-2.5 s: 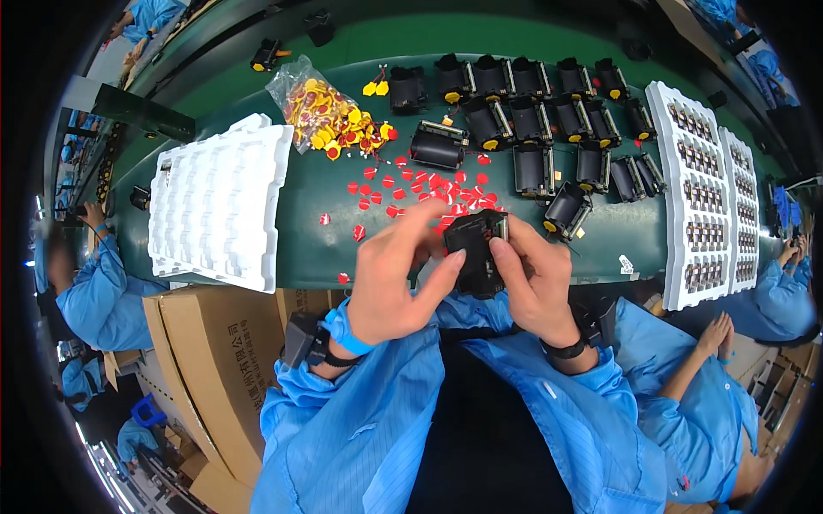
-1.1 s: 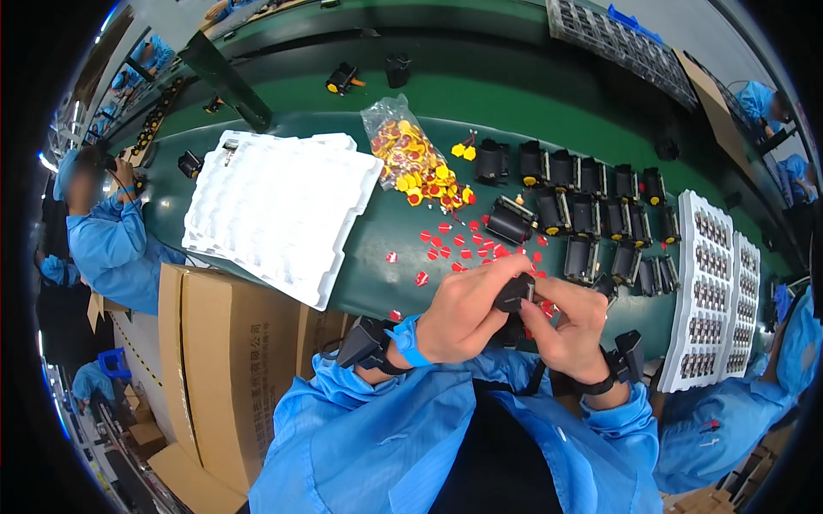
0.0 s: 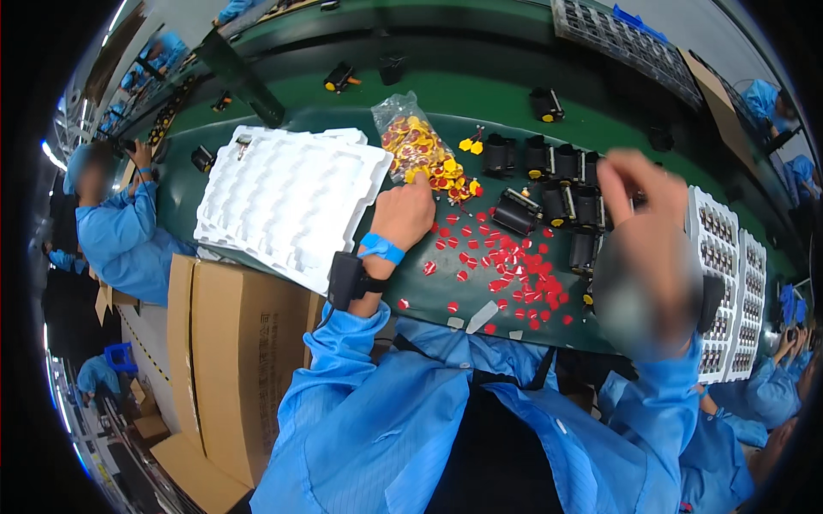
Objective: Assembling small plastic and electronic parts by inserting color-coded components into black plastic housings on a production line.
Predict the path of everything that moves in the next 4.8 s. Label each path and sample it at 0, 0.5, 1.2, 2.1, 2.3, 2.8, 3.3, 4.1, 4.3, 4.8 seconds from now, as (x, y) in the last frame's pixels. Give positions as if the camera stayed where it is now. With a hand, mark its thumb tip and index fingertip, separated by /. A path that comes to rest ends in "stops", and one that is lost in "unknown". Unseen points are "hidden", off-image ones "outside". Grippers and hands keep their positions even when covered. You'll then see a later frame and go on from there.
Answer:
black plastic housing: (392, 68) (392, 68) (392, 68) (392, 68) (392, 68) (392, 68) (374, 83) (526, 276) stops
yellow disc with wires: hidden (501, 331) (533, 351) (558, 317) (593, 308) (579, 310) (548, 317) (533, 301) (536, 299) (531, 312)
left hand: (428, 199)/(416, 190) (501, 343)/(508, 322) (531, 361)/(534, 351) (504, 318)/(507, 314) (467, 296)/(462, 284) (337, 62)/(325, 49) (379, 105)/(377, 91) (522, 317)/(526, 289) (536, 312)/(528, 297) (530, 308)/(526, 308)
right hand: (605, 170)/(608, 170) (507, 333)/(514, 310) (542, 345)/(533, 353) (570, 317)/(560, 332) (603, 310)/(591, 323) (591, 309)/(579, 319) (560, 318)/(550, 321) (541, 303)/(546, 304) (544, 301)/(548, 303) (540, 313)/(546, 316)

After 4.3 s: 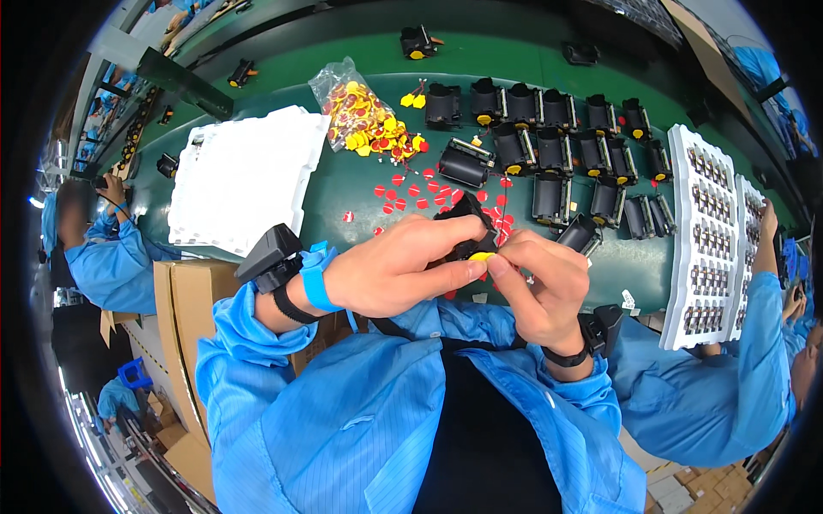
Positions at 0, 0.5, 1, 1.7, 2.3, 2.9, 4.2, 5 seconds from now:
black plastic housing: (472, 231) (470, 234) (466, 238) (465, 275) (470, 223) (470, 223) (484, 244) (495, 267)
yellow disc with wires: (481, 258) (474, 275) (469, 269) hidden hidden hidden hidden hidden
metal printer roller mechanism: (197, 146) (197, 146) (197, 146) (197, 146) (197, 146) (193, 144) (560, 272) (525, 269)
left hand: (479, 275)/(471, 257) (471, 270)/(468, 270) (467, 282)/(455, 268) (457, 318)/(459, 299) (272, 187)/(271, 184) (191, 150)/(191, 137) (470, 273)/(479, 203) (475, 301)/(503, 221)
right hand: (492, 261)/(497, 262) (486, 275)/(494, 277) (478, 270)/(479, 256) (465, 310)/(482, 254) (539, 299)/(539, 283) (507, 297)/(505, 289) (537, 317)/(581, 224) (521, 308)/(523, 235)

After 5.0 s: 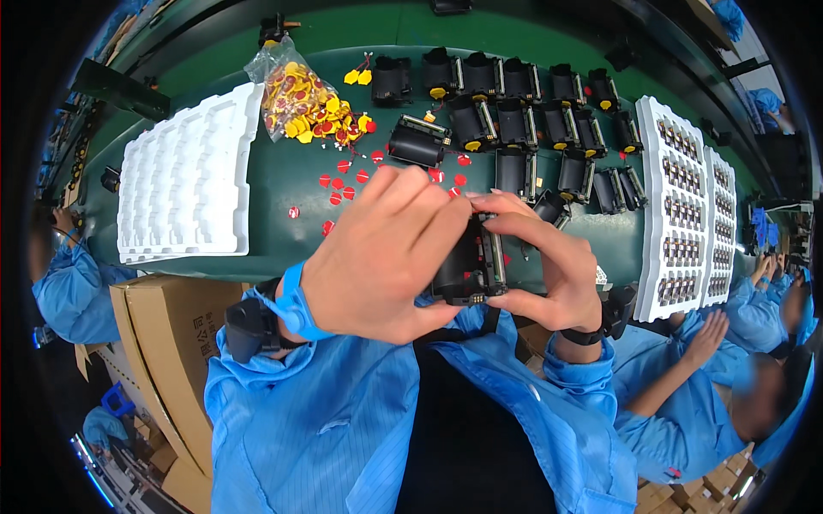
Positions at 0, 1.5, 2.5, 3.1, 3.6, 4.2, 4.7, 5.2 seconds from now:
black plastic housing: (460, 261) (472, 245) (527, 25) (474, 17) stops
yellow disc with wires: hidden hidden (524, 38) (491, 28) stops
metal printer roller mechanism: (492, 258) (507, 239) hidden hidden hidden hidden hidden hidden
white tray of printer mechanisms: (676, 206) (676, 206) (676, 206) (676, 206) (676, 206) (671, 221) (677, 220) (704, 217)
left hand: (440, 299)/(466, 210) (475, 245)/(479, 206) (273, 203)/(236, 166) (224, 207)/(205, 186) (222, 188)/(186, 166) (643, 266)/(628, 268) (674, 199)/(672, 187) (703, 213)/(709, 194)
right hand: (491, 301)/(489, 222) (498, 253)/(514, 212) (534, 20)/(539, 18) (595, 251)/(594, 247) (649, 334)/(637, 333) (669, 307)/(660, 308) (692, 319)/(696, 296) (699, 325)/(699, 304)

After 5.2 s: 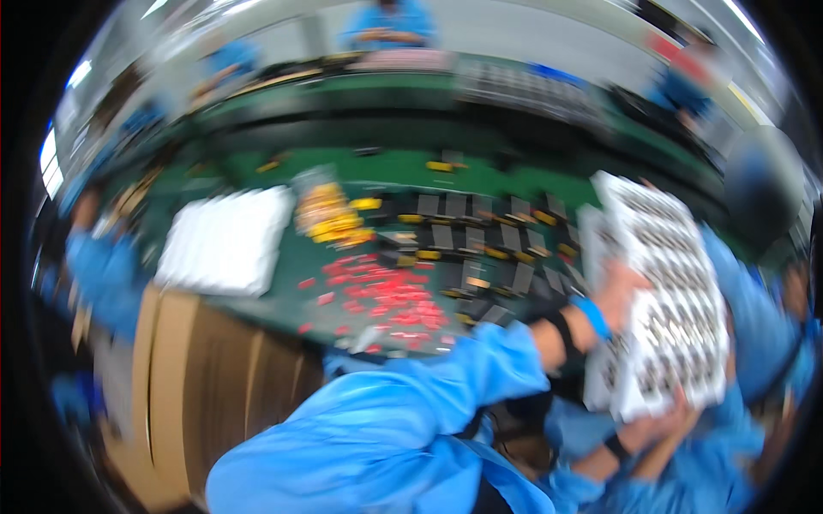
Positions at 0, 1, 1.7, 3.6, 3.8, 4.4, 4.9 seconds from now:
white tray of printer mechanisms: (662, 293) (232, 196) (219, 233) (225, 225) stops
left hand: (646, 284)/(657, 268) (189, 230)/(181, 219) (194, 260)/(184, 258) (328, 264)/(328, 250) (336, 250)/(334, 241) (318, 266)/(318, 265) (298, 271)/(310, 279)
right hand: (677, 397)/(676, 381) (293, 196)/(293, 174) (266, 217)/(269, 215) (477, 333)/(474, 330) (453, 338)/(452, 332) (406, 325)/(405, 318) (350, 289)/(353, 286)

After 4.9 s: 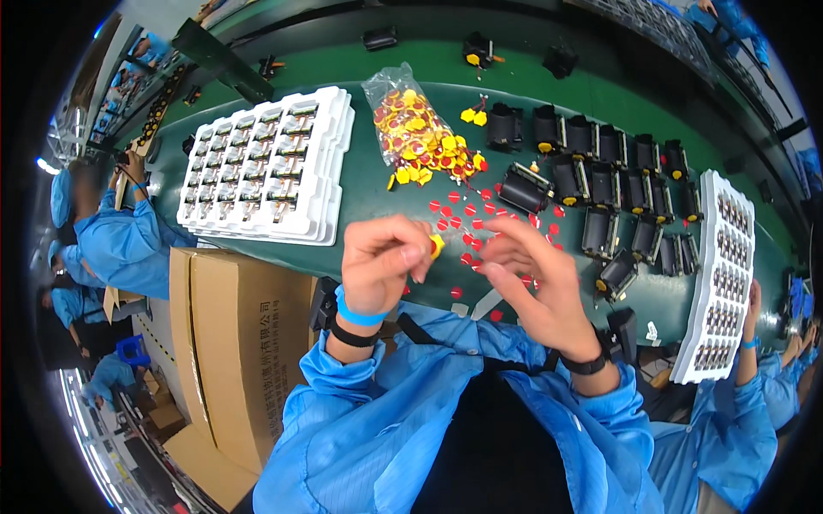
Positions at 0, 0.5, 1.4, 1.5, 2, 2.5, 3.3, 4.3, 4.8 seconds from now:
black plastic housing: (381, 39) (381, 39) (381, 39) (381, 39) (381, 39) (348, 41) (564, 287) (531, 272) (523, 261)
yellow disc with wires: (436, 244) (518, 267) (561, 309) (601, 318) (634, 336) (635, 320) (573, 291) hidden hidden
left hand: (408, 240)/(424, 247) (516, 268)/(508, 290) (543, 318)/(541, 316) (542, 306)/(541, 304) (567, 242)/(544, 233) (356, 42)/(341, 39) (557, 310)/(563, 277) (525, 307)/(531, 288) (279, 199)/(280, 184)
right hand: (486, 261)/(487, 255) (526, 279)/(536, 268) (573, 311)/(566, 320) (609, 322)/(601, 328) (641, 339)/(630, 341) (643, 321)/(633, 322) (587, 295)/(583, 296) (543, 311)/(554, 259) (583, 306)/(582, 293)

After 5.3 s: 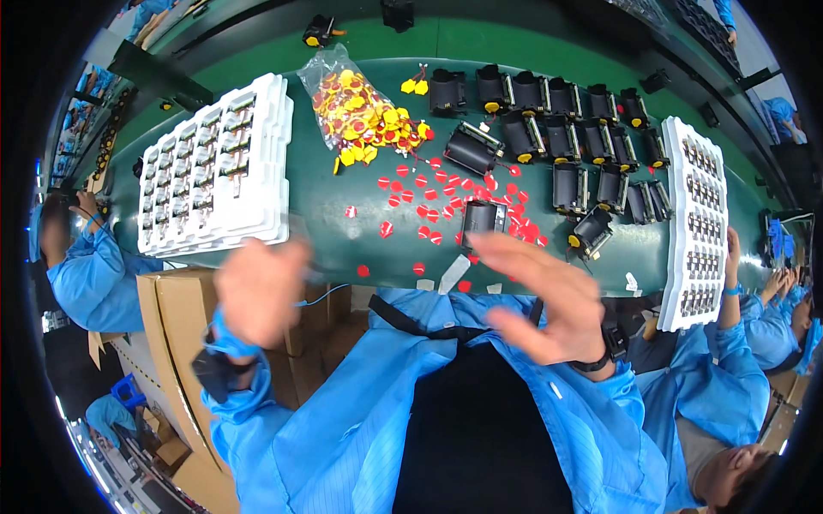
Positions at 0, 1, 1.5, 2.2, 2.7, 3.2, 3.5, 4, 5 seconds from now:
black plastic housing: (484, 224) (503, 248) (508, 244) (507, 254) (522, 247) (544, 243) (548, 241) (546, 246) (528, 267)
metal printer roller mechanism: (301, 251) (536, 250) (544, 250) (539, 246) (551, 244) (560, 239) (566, 237) (568, 237) (547, 257)
left hand: (284, 277)/(290, 241) (482, 272)/(506, 207) (481, 265)/(501, 207) (492, 282)/(516, 209) (508, 286)/(517, 200) (539, 278)/(548, 198) (530, 271)/(547, 195) (540, 247)/(554, 204) (533, 268)/(536, 242)
right hand: (497, 311)/(494, 259) (539, 286)/(548, 233) (552, 285)/(545, 243) (543, 284)/(548, 226) (542, 291)/(569, 229) (525, 325)/(556, 226) (590, 260)/(628, 202) (568, 252)/(579, 229) (540, 274)/(552, 245)

